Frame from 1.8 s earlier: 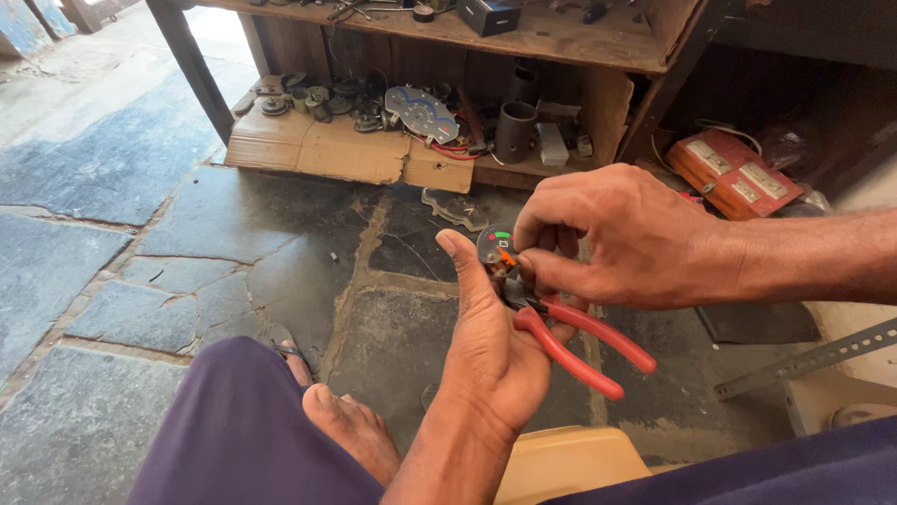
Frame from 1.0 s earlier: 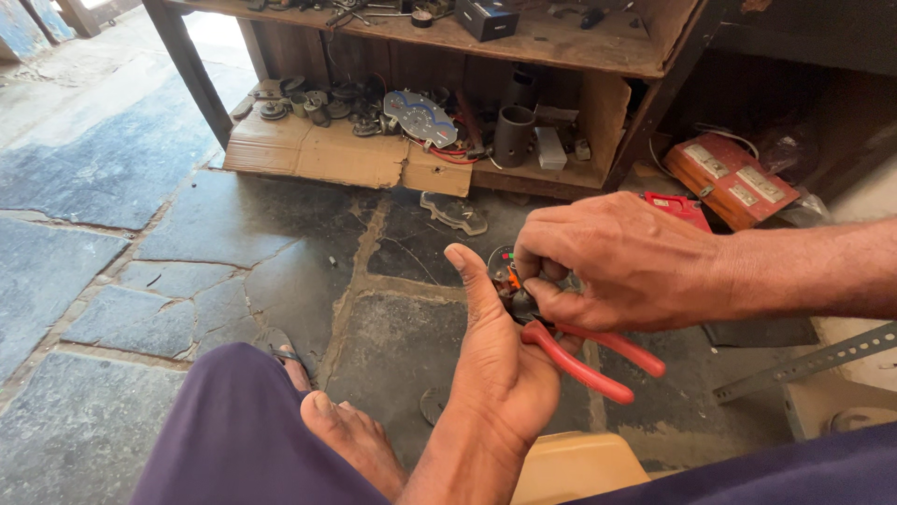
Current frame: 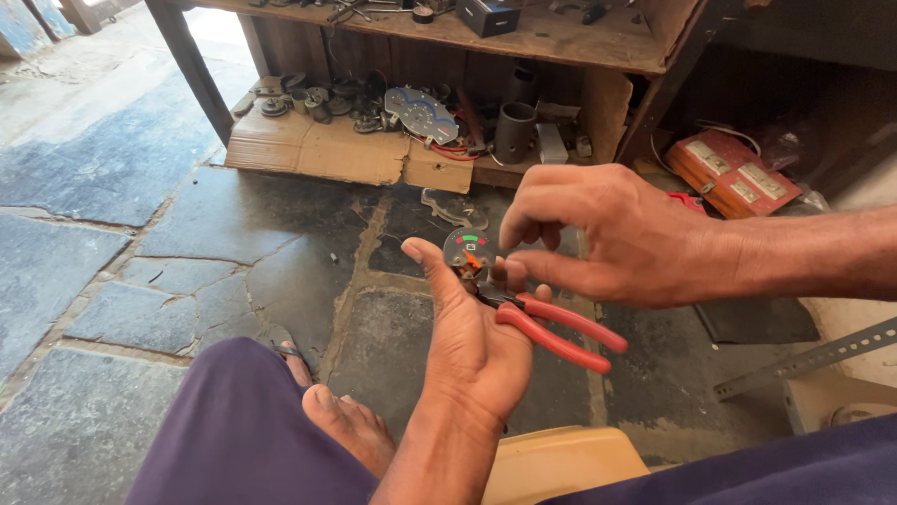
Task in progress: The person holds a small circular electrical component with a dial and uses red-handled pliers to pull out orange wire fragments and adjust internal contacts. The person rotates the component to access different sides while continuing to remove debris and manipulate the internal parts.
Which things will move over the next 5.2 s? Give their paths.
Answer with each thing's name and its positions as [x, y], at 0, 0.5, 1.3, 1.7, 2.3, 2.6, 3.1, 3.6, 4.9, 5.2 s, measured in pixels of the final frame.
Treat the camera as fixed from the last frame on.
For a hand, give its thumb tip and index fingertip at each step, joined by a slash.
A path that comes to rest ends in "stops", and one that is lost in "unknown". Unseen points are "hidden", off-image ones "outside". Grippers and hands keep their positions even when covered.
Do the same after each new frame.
small round dial gauge with orange needle: [468, 255] [507, 254] [497, 233] [505, 235] [504, 238] [505, 241] [507, 244] stops
red-handled pliers: [528, 316] [554, 328] [540, 322] [546, 324] [544, 323] [545, 324] [550, 326] stops
left hand: [402, 235]/[495, 240] [441, 242]/[542, 243] [452, 235]/[516, 251] [462, 235]/[526, 255] [456, 239]/[518, 264] [459, 241]/[518, 264] [463, 243]/[527, 262] stops
right hand: [518, 273]/[515, 244] [523, 288]/[495, 232] [533, 250]/[532, 229] [539, 254]/[540, 234] [539, 252]/[540, 234] [537, 258]/[541, 240] [544, 258]/[542, 246] [553, 260]/[556, 248] [538, 263]/[547, 248] [544, 261]/[554, 250]

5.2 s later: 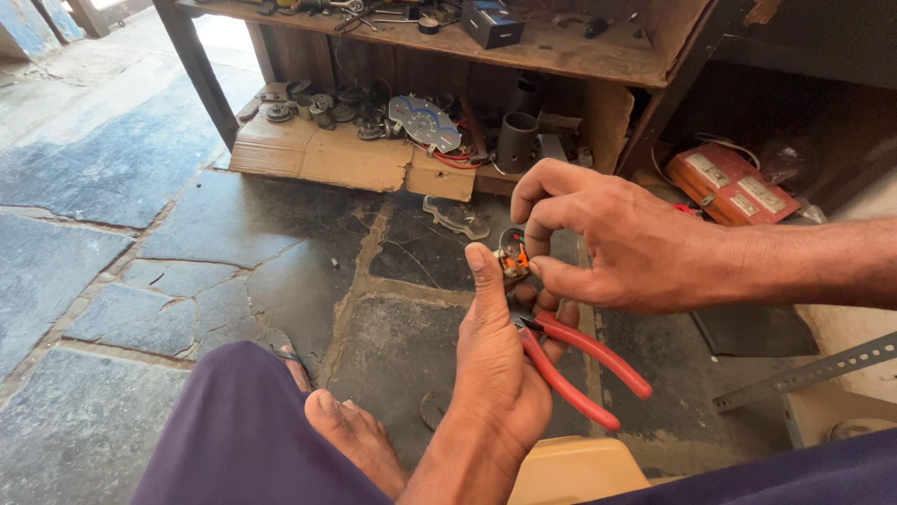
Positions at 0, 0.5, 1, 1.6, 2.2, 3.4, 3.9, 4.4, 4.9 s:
right hand: [546, 270]/[556, 260] [551, 275]/[549, 254] [537, 264]/[539, 252] [537, 272]/[539, 261] [536, 273]/[536, 253] [534, 274]/[536, 255] [543, 269]/[546, 255] [542, 271]/[543, 255] [541, 270]/[556, 260]

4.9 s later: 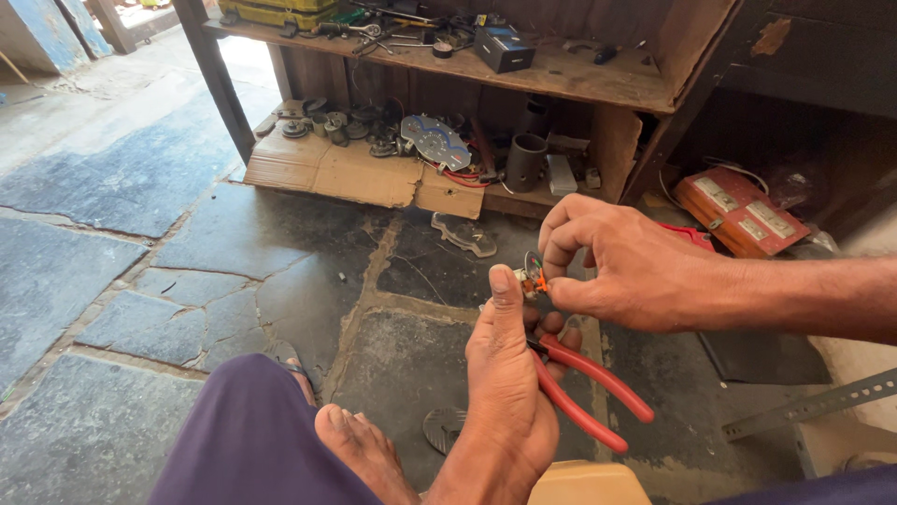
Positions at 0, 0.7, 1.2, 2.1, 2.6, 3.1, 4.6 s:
small round dial gauge with orange needle: [531, 278] [523, 276] [518, 277] [524, 274] [516, 274] stops
left hand: [495, 270]/[534, 291] [485, 273]/[526, 294] [480, 274]/[524, 292] [484, 270]/[527, 300] [475, 270]/[526, 291] [475, 272]/[530, 288] [468, 275]/[530, 297]
right hand: [552, 293]/[567, 284] [545, 296]/[551, 279] [540, 291]/[552, 278] [556, 293]/[549, 277] [534, 288]/[541, 274] [551, 290]/[539, 271] [544, 287]/[549, 271]

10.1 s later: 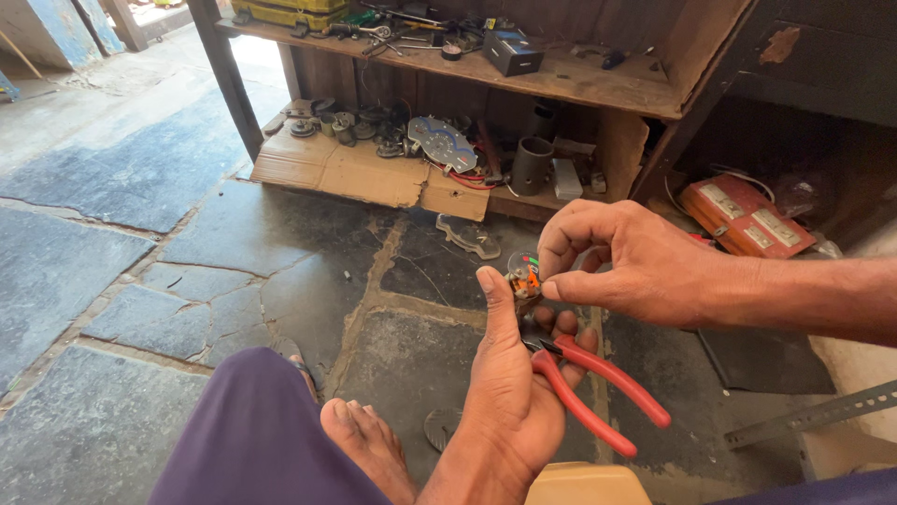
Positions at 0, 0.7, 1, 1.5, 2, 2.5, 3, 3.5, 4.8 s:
right hand: [552, 293]/[546, 276] [555, 279]/[540, 259] [547, 303]/[525, 254] [545, 306]/[536, 267] [545, 299]/[553, 273] [550, 293]/[547, 273] [550, 274]/[543, 273] [550, 275]/[526, 252] [552, 279]/[539, 239]

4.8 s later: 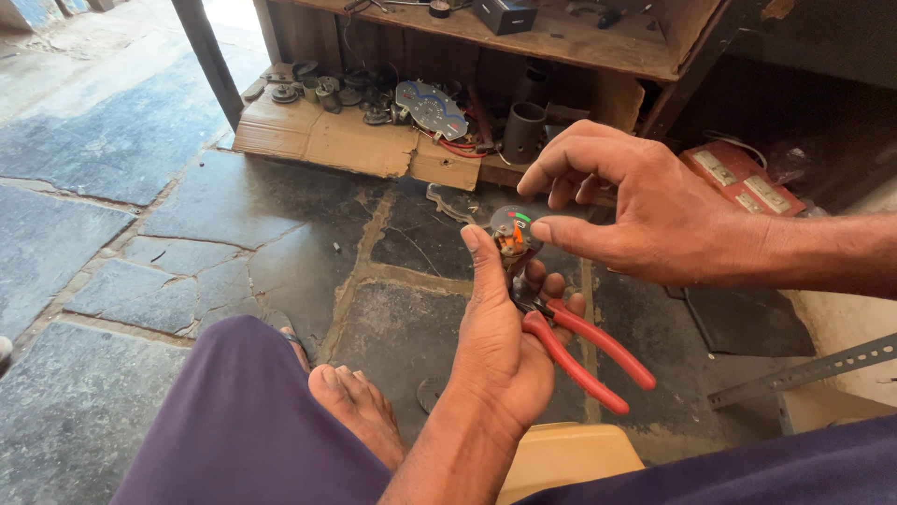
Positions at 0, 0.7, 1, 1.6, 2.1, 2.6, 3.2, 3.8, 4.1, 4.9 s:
right hand: [544, 236]/[530, 193] [536, 263]/[512, 208] [537, 255]/[515, 209] [533, 256]/[520, 217] stops

